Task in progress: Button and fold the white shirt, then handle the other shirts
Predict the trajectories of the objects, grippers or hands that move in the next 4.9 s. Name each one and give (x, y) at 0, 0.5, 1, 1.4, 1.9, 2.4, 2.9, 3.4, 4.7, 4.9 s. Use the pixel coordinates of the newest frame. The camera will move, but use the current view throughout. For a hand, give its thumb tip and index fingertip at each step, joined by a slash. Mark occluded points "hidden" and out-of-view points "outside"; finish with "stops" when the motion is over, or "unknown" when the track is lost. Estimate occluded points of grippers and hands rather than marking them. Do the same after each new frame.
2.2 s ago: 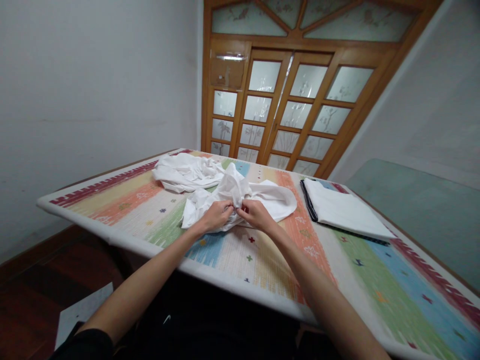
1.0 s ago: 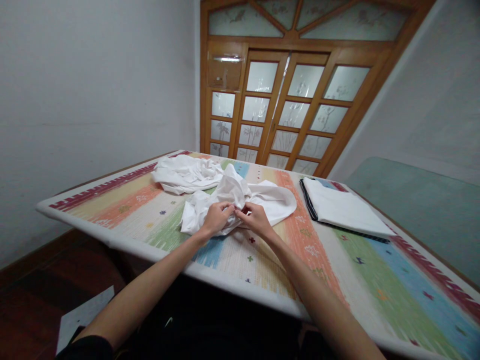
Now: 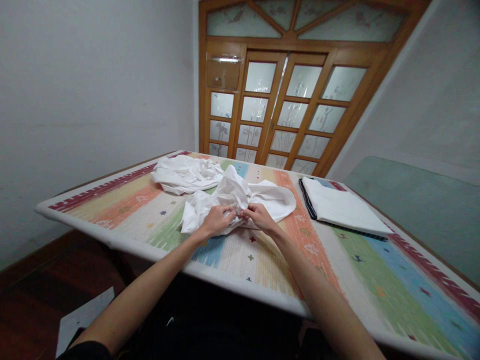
left hand: (236, 213)/(239, 217) (235, 211)/(238, 215) (234, 212)/(237, 217) (233, 210)/(235, 213) (235, 209)/(234, 214) (224, 195)/(225, 194) (222, 164)/(218, 168) (235, 181)/(240, 179) (235, 193)/(236, 195) (236, 194)/(236, 195)
right hand: (241, 213)/(243, 218) (240, 212)/(239, 216) (237, 213)/(238, 215) (234, 214)/(235, 215) (239, 214)/(241, 214) (272, 183)/(274, 189) (278, 158)/(277, 162) (241, 181)/(246, 187) (237, 191)/(237, 196) (238, 192)/(238, 197)

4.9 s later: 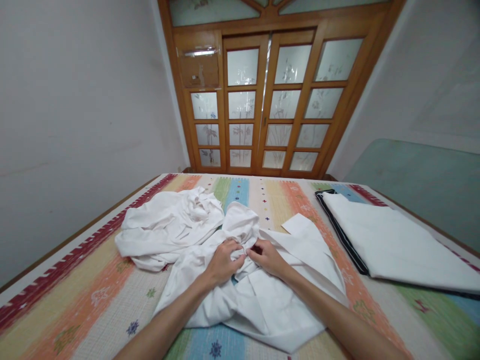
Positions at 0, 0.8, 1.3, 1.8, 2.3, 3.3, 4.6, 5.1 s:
white shirt: (253, 277) (259, 284) (262, 285) (261, 284) (261, 284) (261, 281) (180, 179) (178, 215)
left hand: (245, 255)/(245, 257) (244, 254)/(245, 253) (247, 254)/(245, 252) (246, 255)/(246, 253) (247, 255)/(246, 253) (171, 236)/(170, 239) (156, 163)/(143, 157) (183, 230)/(171, 214)
right hand: (247, 252)/(249, 257) (247, 247)/(247, 252) (247, 245)/(250, 253) (248, 246)/(248, 253) (249, 245)/(252, 255) (335, 197)/(329, 202) (370, 281)/(344, 269) (348, 238)/(348, 234)

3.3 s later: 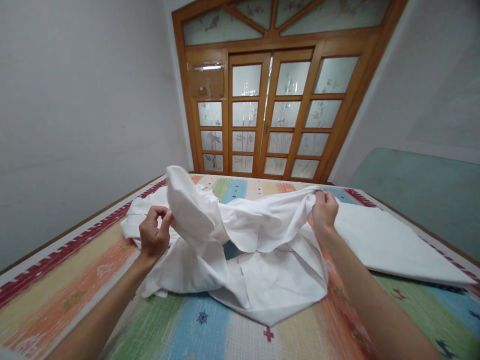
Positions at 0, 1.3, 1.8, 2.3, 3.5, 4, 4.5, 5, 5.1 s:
white shirt: (240, 245) (180, 165) (178, 203) (176, 201) (176, 199) (176, 198) (176, 204) stops
white shirt: (386, 241) (386, 241) (386, 241) (386, 241) (386, 241) (386, 235) (373, 215) (293, 234) (280, 280)
left hand: (170, 214)/(169, 218) (162, 151)/(152, 147) (181, 219)/(172, 205) (191, 228)/(194, 213) (197, 196)/(198, 198) (193, 202)/(195, 201) (202, 221)/(206, 217) (244, 230)/(247, 221) (245, 244)/(247, 240)
right hand: (318, 191)/(314, 196) (333, 250)/(316, 245) (332, 230)/(334, 228) unknown

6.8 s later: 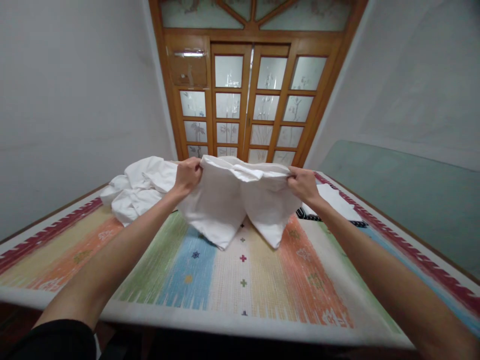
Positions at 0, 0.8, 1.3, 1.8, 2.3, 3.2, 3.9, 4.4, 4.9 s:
white shirt: (240, 195) (231, 227) (232, 229) (230, 209) (229, 213) stops
left hand: (199, 166)/(202, 172) (217, 253)/(221, 239) (208, 214)/(209, 212) (204, 161)/(206, 154) (236, 218)/(236, 203) (232, 207)/(233, 210) (142, 203)/(140, 201) (245, 252)/(242, 240) (241, 247)/(244, 245)
right hand: (293, 178)/(290, 180) (277, 238)/(267, 231) (276, 210)/(273, 212) (281, 174)/(283, 177) (254, 210)/(251, 209) (250, 230)/(248, 231) (302, 199)/(302, 194) (248, 252)/(245, 245) (252, 248)/(254, 252)

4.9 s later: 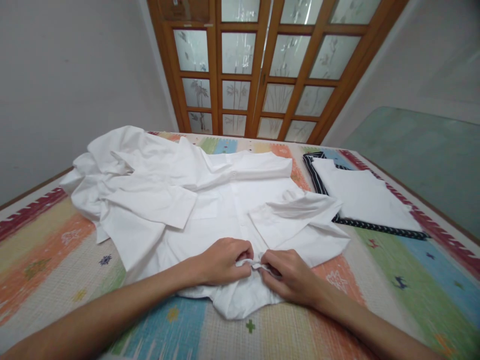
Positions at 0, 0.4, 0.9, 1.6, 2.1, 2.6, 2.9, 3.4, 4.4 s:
left hand: (248, 268)/(253, 263) (252, 264)/(252, 264) (253, 261)/(253, 265) (251, 256)/(252, 262) (228, 263)/(227, 265) (216, 246)/(216, 245) (241, 237)/(238, 235) (240, 229)/(240, 233) (240, 227)/(241, 231)
right hand: (264, 271)/(267, 276) (265, 268)/(257, 268) (257, 266)/(253, 264) (263, 269)/(258, 277) (270, 270)/(272, 279) (245, 238)/(251, 238) (247, 231)/(245, 236) (242, 236)/(245, 233) (245, 228)/(245, 235)

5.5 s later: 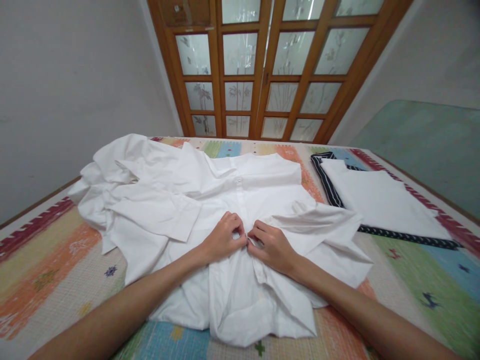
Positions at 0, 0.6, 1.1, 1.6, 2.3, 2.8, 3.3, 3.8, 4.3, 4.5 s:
white shirt: (236, 228) (238, 228) (238, 226) (238, 225) (233, 234) (235, 239) (236, 235) stops
left hand: (242, 235)/(244, 238) (243, 231)/(242, 236) (242, 232)/(243, 235) (233, 235)/(232, 237) (217, 237)/(217, 240) (229, 235)/(226, 233) (238, 222)/(237, 226) (238, 220)/(236, 227) (240, 220)/(238, 224) (240, 220)/(239, 224)
right hand: (250, 240)/(251, 244) (250, 238)/(252, 240) (255, 239)/(250, 241) (258, 240)/(258, 244) (238, 205)/(241, 201) (243, 221)/(238, 222) (243, 222)/(242, 222) (246, 220)/(242, 224) (240, 222)/(243, 224) (240, 222)/(243, 224)

